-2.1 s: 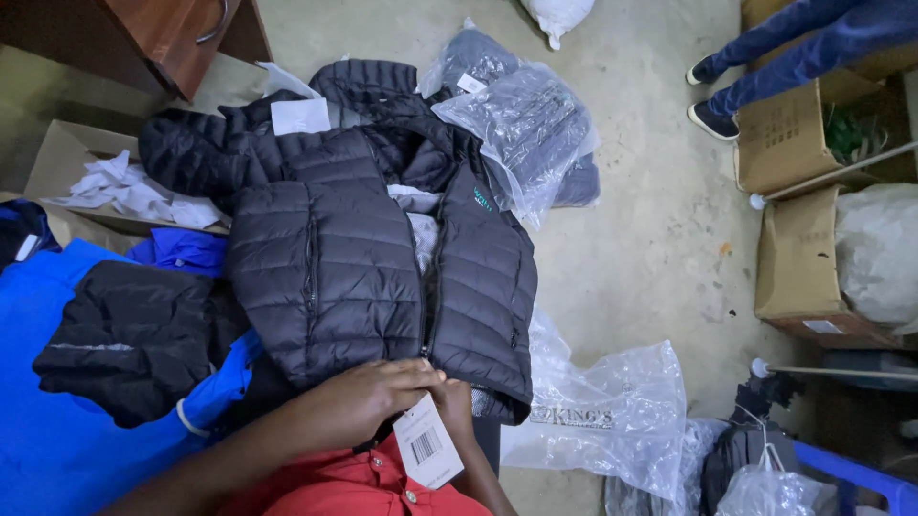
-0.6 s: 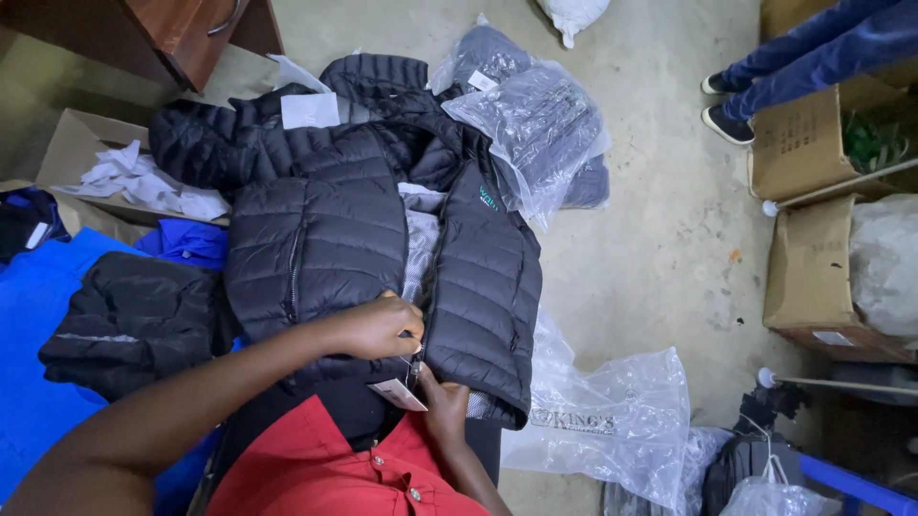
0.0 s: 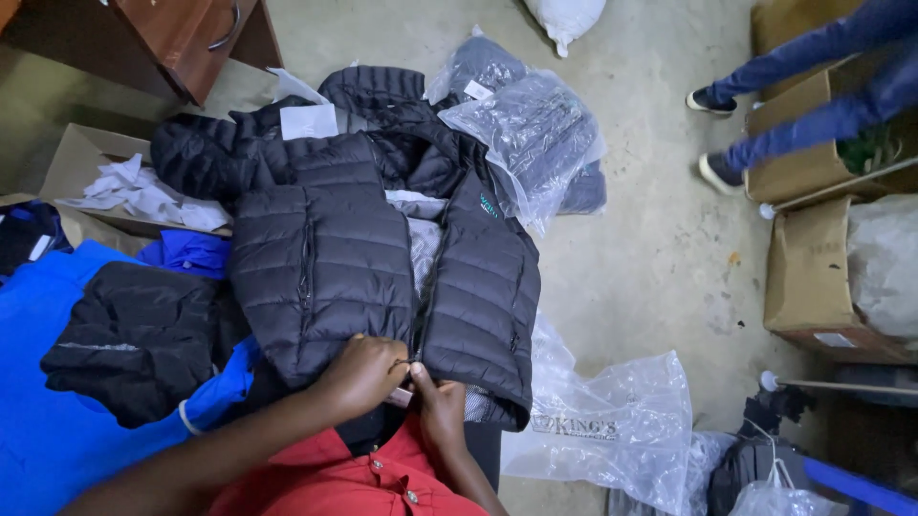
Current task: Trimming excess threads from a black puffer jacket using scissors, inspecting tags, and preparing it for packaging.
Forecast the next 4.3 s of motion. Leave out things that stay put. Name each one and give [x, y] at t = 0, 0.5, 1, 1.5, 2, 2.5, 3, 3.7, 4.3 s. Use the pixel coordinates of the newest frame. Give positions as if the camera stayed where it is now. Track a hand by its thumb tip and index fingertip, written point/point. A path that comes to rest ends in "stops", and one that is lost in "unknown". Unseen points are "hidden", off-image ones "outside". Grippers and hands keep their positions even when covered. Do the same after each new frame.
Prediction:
black puffer vest with teal logo: [390, 280] [389, 297] [411, 303] [400, 302] [406, 273] [417, 221] [415, 216] [395, 319] [383, 322]
left hand: [401, 365]/[392, 373] [386, 224]/[387, 225] [348, 143]/[346, 148] [329, 215]/[310, 219] [299, 245]/[304, 253] [247, 69]/[219, 73] [191, 260]/[202, 226] [353, 273]/[345, 215] [360, 310]/[360, 275]
right hand: [419, 369]/[420, 403] [418, 434]/[421, 443] unknown

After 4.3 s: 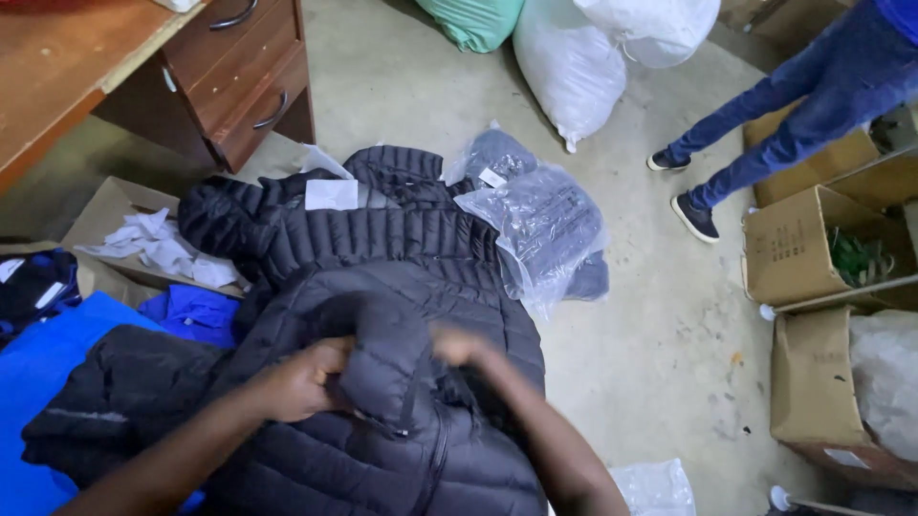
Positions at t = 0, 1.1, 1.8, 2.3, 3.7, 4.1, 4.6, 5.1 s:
black puffer vest with teal logo: [387, 423] [409, 404] [418, 401] [403, 412] [325, 325] [324, 320] [296, 293] [316, 318]
clear plastic packaging bag: hidden hidden [427, 321] [427, 321] [470, 320] [554, 274] [376, 382] [401, 386]
left hand: [367, 415]/[370, 375] [456, 301]/[451, 300] [409, 400]/[425, 355] [420, 422]/[429, 387] [307, 362]/[280, 334] [310, 362]/[274, 335] [285, 345]/[241, 329] [312, 354]/[261, 333]
right hand: [437, 315]/[415, 306] [383, 441]/[397, 366] [381, 469]/[380, 405] [440, 513]/[426, 477] [530, 250]/[529, 229] [638, 163]/[641, 148] [350, 492]/[335, 497] [427, 431]/[450, 419]

